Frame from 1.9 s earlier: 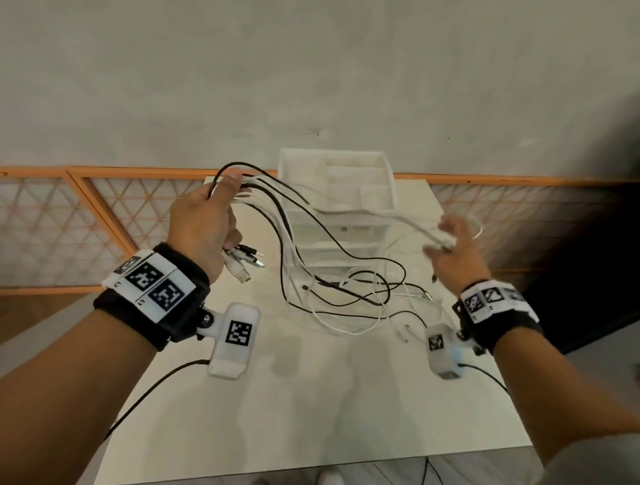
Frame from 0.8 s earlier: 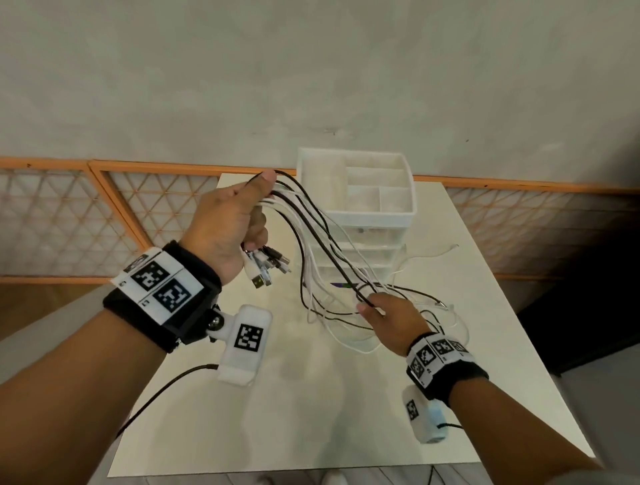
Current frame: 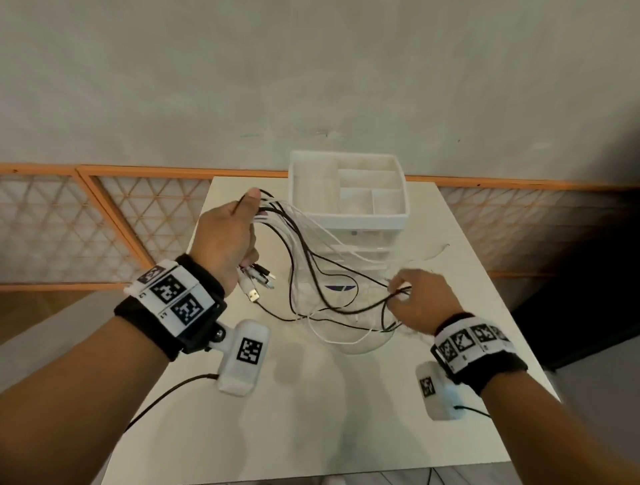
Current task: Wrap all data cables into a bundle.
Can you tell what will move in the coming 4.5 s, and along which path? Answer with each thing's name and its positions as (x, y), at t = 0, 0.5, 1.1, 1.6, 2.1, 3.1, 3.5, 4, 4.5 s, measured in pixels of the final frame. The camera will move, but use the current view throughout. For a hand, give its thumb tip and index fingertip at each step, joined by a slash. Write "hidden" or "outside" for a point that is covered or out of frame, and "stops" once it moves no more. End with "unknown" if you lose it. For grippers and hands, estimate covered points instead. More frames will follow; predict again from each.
bunch of black and white data cables: (318, 275) (330, 242) (354, 249) (350, 255) (344, 254) (348, 218) (308, 202) (332, 241) (326, 260)
left hand: (258, 188)/(254, 217) (315, 203)/(300, 238) (309, 229)/(285, 262) (287, 235)/(267, 272) (285, 279)/(300, 304) (331, 174)/(314, 220) (272, 142)/(268, 187) (281, 201)/(283, 230) (294, 220)/(280, 255)
right hand: (388, 302)/(388, 292) (323, 249)/(323, 249) (377, 262)/(373, 257) (387, 259)/(386, 266) (364, 220)/(381, 250) (397, 265)/(399, 285) (396, 287)/(406, 293) (468, 212)/(459, 207) (451, 217)/(442, 226)

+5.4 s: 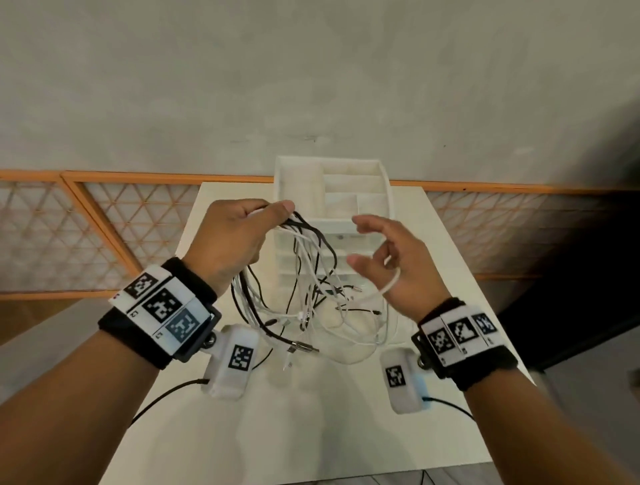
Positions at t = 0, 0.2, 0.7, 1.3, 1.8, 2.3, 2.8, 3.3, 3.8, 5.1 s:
bunch of black and white data cables: (305, 255) (308, 260) (291, 223) (297, 219) (291, 214) (320, 254) (301, 237) (297, 209) (294, 238) (299, 240)
left hand: (291, 202)/(276, 238) (298, 205)/(283, 238) (251, 155)/(235, 194) (237, 139)/(237, 188) (230, 136)/(244, 169) (318, 183)/(314, 217) (280, 154)/(247, 202) (246, 124)/(247, 179) (256, 160)/(260, 201) (268, 165)/(255, 209)
right hand: (347, 258)/(355, 217) (323, 255)/(327, 255) (394, 280)/(392, 295) (408, 321)/(413, 328) (408, 347)/(422, 318) (337, 247)/(334, 231) (337, 334)/(346, 345) (409, 271)/(403, 285) (406, 330)/(404, 297) (351, 270)/(357, 277)

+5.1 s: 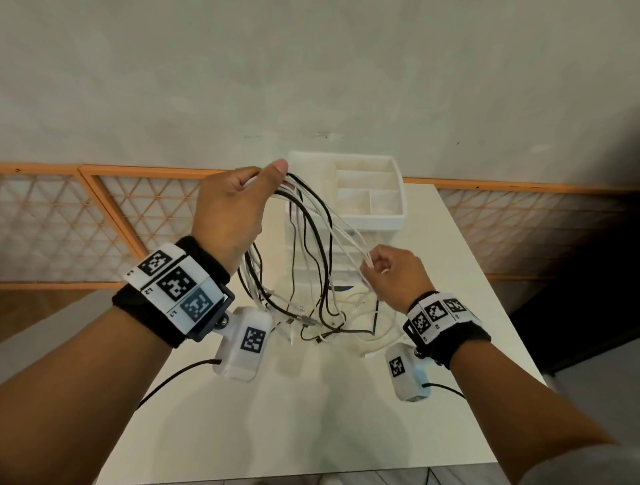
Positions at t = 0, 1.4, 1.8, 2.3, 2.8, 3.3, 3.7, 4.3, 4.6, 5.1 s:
bunch of black and white data cables: (312, 235) (350, 248) (365, 222) (366, 290) (380, 246) (404, 160) (379, 280) (359, 322) (341, 360) (327, 362)
left hand: (284, 158)/(271, 203) (368, 202)/(347, 216) (332, 209)/(312, 238) (367, 264)/(332, 289) (314, 256)/(300, 301) (320, 191)/(309, 233) (312, 262)/(299, 293) (319, 333)/(312, 343) (301, 364)/(303, 376) (277, 337)/(296, 347)
right hand: (362, 266)/(368, 273) (337, 240)/(349, 246) (441, 225)/(442, 232) (348, 306)/(352, 278) (439, 199)/(450, 211) (467, 84)/(477, 92) (427, 279)/(432, 275) (355, 327)/(367, 338) (336, 374)/(342, 353) (316, 369)/(301, 351)

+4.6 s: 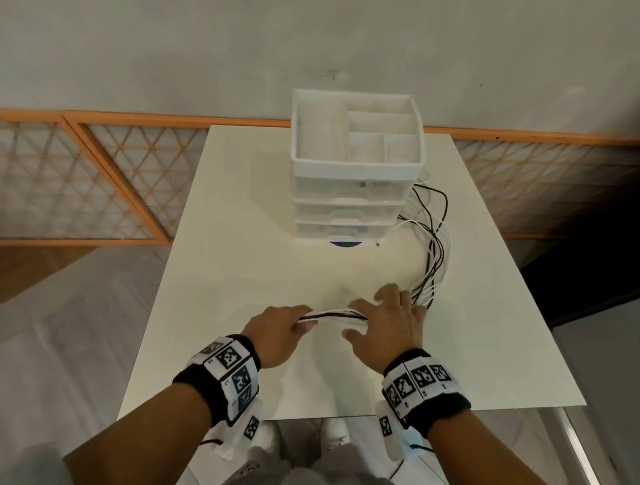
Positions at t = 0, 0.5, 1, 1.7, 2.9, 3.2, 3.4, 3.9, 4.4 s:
bunch of black and white data cables: (350, 315) (337, 316) (373, 316) (391, 306) (342, 281) (349, 259) (355, 238) (342, 252) (342, 210)
left hand: (310, 318)/(311, 329) (286, 291)/(305, 301) (272, 263)/(300, 297) (327, 281)/(315, 296) (334, 247)/(321, 294) (308, 213)/(304, 248) (297, 203)/(311, 229) (318, 212)/(297, 246) (357, 201)/(349, 245)
right hand: (344, 328)/(351, 308) (326, 323)/(310, 306) (307, 321)/(293, 296) (314, 310)/(325, 302) (358, 272)/(342, 288) (375, 272)/(357, 289) (387, 258)/(365, 252) (363, 274)/(350, 240) (360, 238)/(349, 221)

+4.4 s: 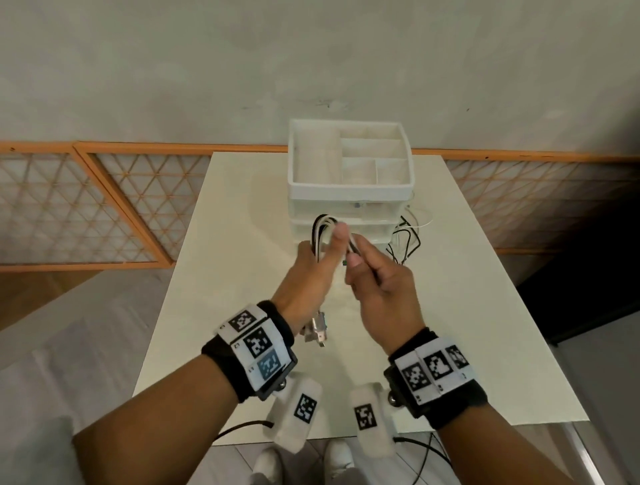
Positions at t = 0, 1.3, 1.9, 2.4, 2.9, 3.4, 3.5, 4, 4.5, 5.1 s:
bunch of black and white data cables: (335, 230) (314, 238) (291, 264) (329, 268) (304, 230) (289, 230) (281, 225) (296, 200) (300, 212) (299, 208)
left hand: (348, 221)/(344, 263) (340, 239)/(330, 257) (315, 222)/(299, 251) (345, 287)/(330, 302) (330, 210)/(309, 250) (308, 202)/(309, 221) (297, 188)/(299, 202) (319, 182)/(320, 181) (325, 194)/(329, 192) (319, 165)/(327, 187)
right hand: (353, 256)/(342, 240) (332, 262)/(328, 209) (334, 299)/(359, 310) (358, 264)/(370, 272) (357, 237)/(348, 241) (321, 298)/(326, 244) (329, 302)/(334, 269) (289, 271)/(320, 220) (286, 261)/(312, 274) (300, 278)/(309, 284)

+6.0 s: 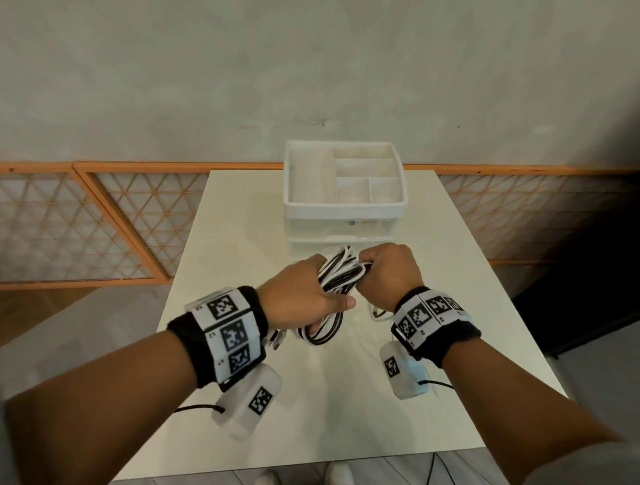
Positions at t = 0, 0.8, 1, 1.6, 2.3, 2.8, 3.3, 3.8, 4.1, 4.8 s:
bunch of black and white data cables: (330, 290) (306, 258) (311, 261) (297, 246) (316, 277) (333, 281) (306, 258) (318, 253) stops
left hand: (356, 300)/(340, 285) (313, 257)/(319, 268) (346, 237)/(332, 264) (338, 227)/(324, 238) (344, 294)/(339, 285) (347, 296)/(344, 280) (324, 272)/(318, 265) (343, 263)/(343, 260) (343, 257)/(353, 254) (352, 253)/(351, 251)
right hand: (365, 275)/(369, 285) (358, 244)/(356, 250) (347, 245)/(344, 260) (317, 264)/(304, 252) (355, 295)/(366, 308) (345, 272)/(348, 278) (362, 264)/(348, 277) (353, 243)/(344, 253) (351, 241)/(343, 249) (336, 260)/(332, 263)

